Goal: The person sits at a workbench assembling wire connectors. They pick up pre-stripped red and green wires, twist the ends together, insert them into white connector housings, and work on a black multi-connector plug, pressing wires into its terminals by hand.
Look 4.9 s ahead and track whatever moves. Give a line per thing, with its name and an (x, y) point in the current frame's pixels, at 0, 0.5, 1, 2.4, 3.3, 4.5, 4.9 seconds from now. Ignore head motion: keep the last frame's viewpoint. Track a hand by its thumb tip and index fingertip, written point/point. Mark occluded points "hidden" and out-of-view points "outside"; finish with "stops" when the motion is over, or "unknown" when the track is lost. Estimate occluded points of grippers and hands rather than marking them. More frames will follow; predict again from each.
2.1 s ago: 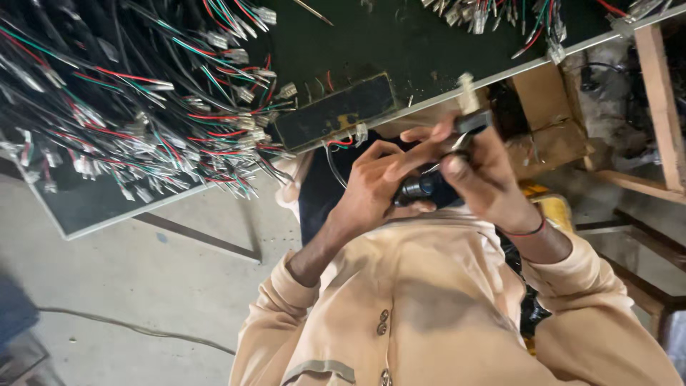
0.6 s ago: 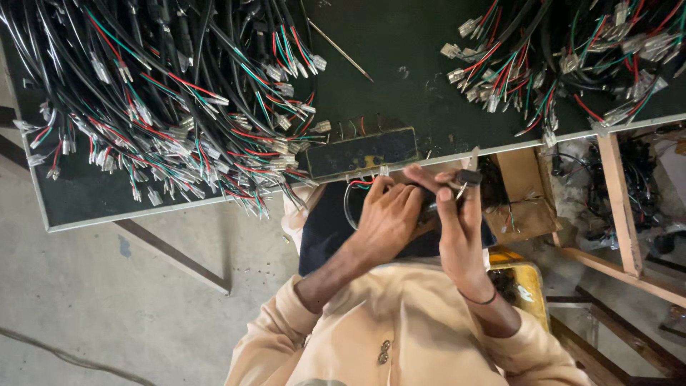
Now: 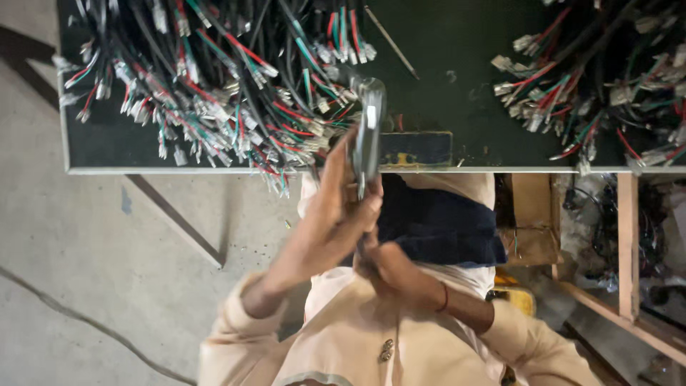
left hand: (370, 205)/(350, 140) outside (415, 244)/(435, 206) (438, 227)/(443, 223) (427, 218)/(429, 209) (415, 212)/(410, 211) (428, 226)/(427, 217)
right hand: (346, 274)/(341, 245) (397, 219)/(389, 189) (661, 2)/(649, 20) (493, 197)/(476, 198) (467, 211)/(453, 203) (452, 217)/(445, 194) (450, 213)/(446, 205)

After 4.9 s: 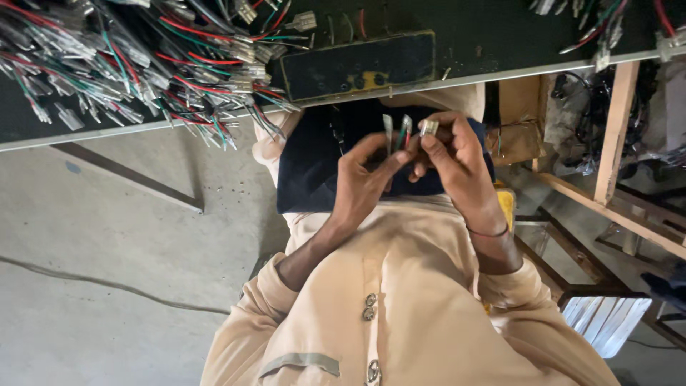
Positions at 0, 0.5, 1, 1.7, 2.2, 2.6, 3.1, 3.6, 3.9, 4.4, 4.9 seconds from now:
black cable harness with plug and coloured wires: (399, 152) (377, 140) (375, 137) (375, 130) (379, 130) (377, 125) (369, 128) stops
left hand: (404, 155)/(402, 143) (369, 131)/(371, 130) (368, 130)/(371, 130) (367, 114)/(369, 116) (373, 113)/(375, 116) (371, 105)/(372, 110) (350, 116)/(354, 108) (358, 109)/(360, 111) (357, 106)/(359, 110) (358, 121)/(357, 119) (355, 115)/(356, 118)
right hand: (428, 138)/(423, 128) (400, 92)/(390, 105) (393, 96)/(390, 110) (392, 102)/(387, 107) (393, 105)/(386, 106) (387, 118)/(382, 113) (371, 111)/(366, 115) (374, 108)/(367, 114) (371, 119)/(368, 118) (370, 109)/(370, 112) (371, 109)/(368, 114)

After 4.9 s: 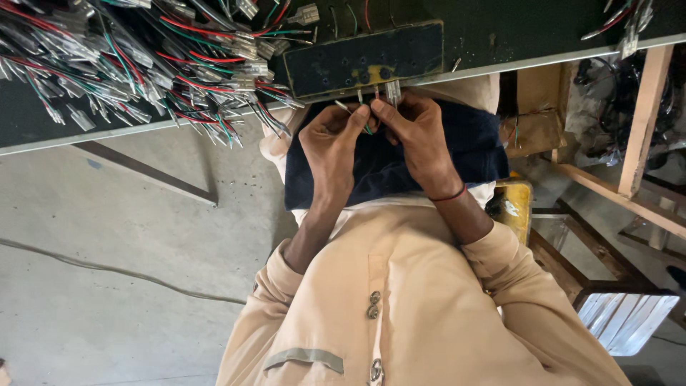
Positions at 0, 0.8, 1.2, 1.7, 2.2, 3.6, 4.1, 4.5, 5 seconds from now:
black cable harness with plug and coloured wires: (375, 121) (370, 120) (369, 116) (369, 116) (369, 116) (410, 152) (412, 163) (415, 156) (418, 147)
left hand: (362, 110)/(363, 112) (344, 115)/(347, 114) (355, 107)/(360, 117) (350, 100)/(355, 112) (352, 108)/(353, 108) (432, 163)/(442, 142) (374, 108)/(366, 121) (373, 104)/(367, 115) (373, 114)/(365, 105)
right hand: (379, 103)/(375, 108) (367, 118)/(368, 121) (369, 115)/(369, 120) (369, 117)/(369, 121) (367, 113)/(366, 117) (457, 175)/(467, 147) (465, 168)/(476, 131) (472, 160)/(488, 113) (481, 155)/(506, 101)

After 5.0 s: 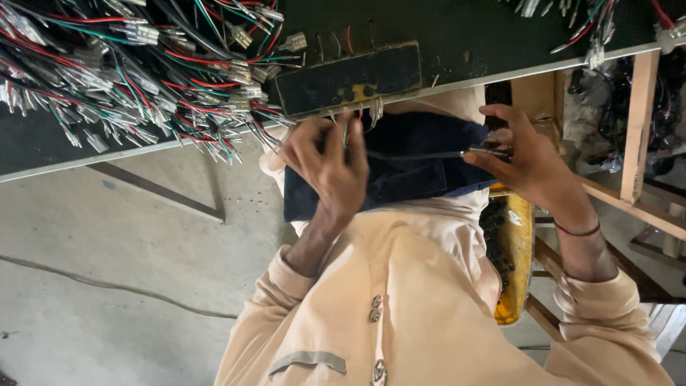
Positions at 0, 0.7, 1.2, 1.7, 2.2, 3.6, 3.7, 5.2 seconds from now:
black cable harness with plug and coloured wires: (407, 157) (414, 149) (415, 146) (413, 147) (414, 148) (412, 135) (413, 136) (405, 153)
left hand: (361, 127)/(353, 119) (490, 169)/(491, 136) (486, 160)/(478, 134) (482, 162)/(473, 140) (483, 170)/(468, 148) (457, 148)/(444, 123) (459, 152)/(447, 129) (467, 177)/(452, 151)
right hand: (470, 162)/(490, 110) (499, 148)/(511, 97) (516, 155)/(528, 154) (512, 154)/(516, 181) (512, 166)/(520, 148) (511, 128)/(491, 107) (507, 134)/(497, 101) (501, 166)/(509, 149)

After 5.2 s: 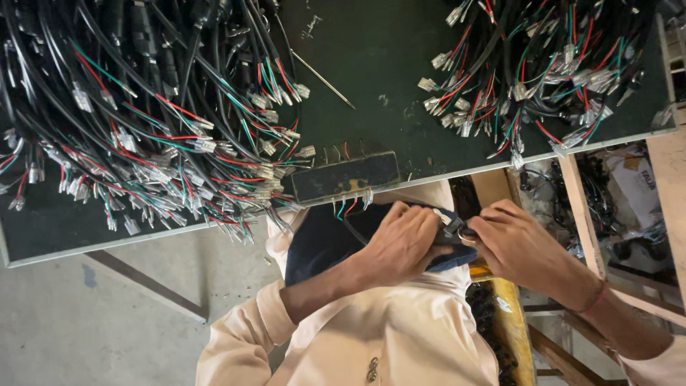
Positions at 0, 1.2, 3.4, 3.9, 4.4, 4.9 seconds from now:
black cable harness with plug and coloured wires: (397, 236) (335, 270) hidden hidden hidden hidden
left hand: (450, 252)/(434, 231) (382, 273)/(382, 254) (254, 168)/(235, 140) (377, 226)/(382, 212) (388, 210)/(388, 191) (411, 204)/(432, 172)
right hand: (477, 245)/(480, 231) (424, 263)/(432, 245) unknown

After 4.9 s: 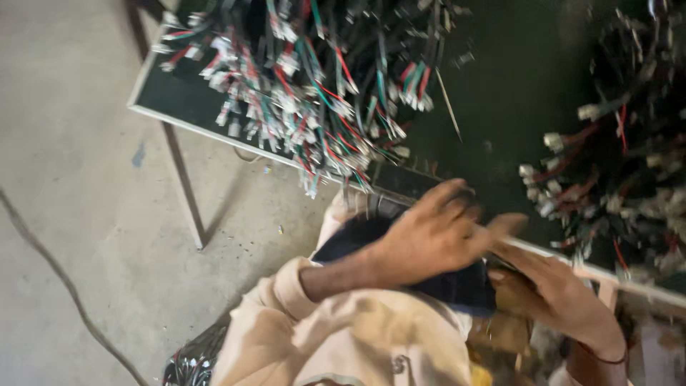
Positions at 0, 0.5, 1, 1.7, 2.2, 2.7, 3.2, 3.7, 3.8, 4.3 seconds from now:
black cable harness with plug and coloured wires: (477, 238) (449, 275) (425, 257) (415, 259) (391, 257) (394, 255) (396, 256) (409, 250) stops
left hand: (463, 243)/(498, 226) (442, 290)/(450, 269) (418, 253)/(420, 252) (406, 250)/(406, 253) (388, 238)/(393, 230) (398, 237)/(400, 233) (398, 226)/(399, 229) (413, 224)/(414, 227) stops
right hand: (510, 280)/(509, 240) (464, 289)/(465, 276) (447, 266)/(448, 250) (442, 257)/(437, 261) (422, 236)/(414, 242) (429, 230)/(420, 236) (429, 225)/(418, 231) (429, 233)/(425, 227) (429, 234)/(425, 228) (428, 237)/(424, 233)

